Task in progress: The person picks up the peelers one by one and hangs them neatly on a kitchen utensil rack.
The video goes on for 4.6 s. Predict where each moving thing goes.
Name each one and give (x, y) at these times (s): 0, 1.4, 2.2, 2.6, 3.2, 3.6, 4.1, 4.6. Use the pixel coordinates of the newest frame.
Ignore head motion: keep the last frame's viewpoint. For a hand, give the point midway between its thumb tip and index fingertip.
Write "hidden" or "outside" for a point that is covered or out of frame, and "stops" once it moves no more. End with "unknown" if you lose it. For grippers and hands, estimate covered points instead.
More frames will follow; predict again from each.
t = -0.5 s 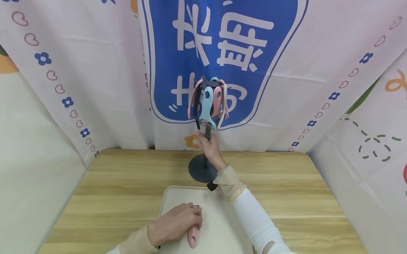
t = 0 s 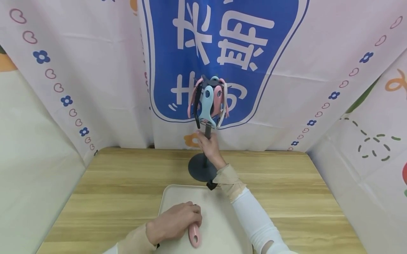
pink peeler: (195, 232) (185, 172) (177, 126) (181, 105) (192, 84) (198, 79) (199, 82) (198, 84)
left hand: (187, 223) (183, 173) (170, 128) (174, 108) (185, 89) (189, 87) (191, 89) (192, 93)

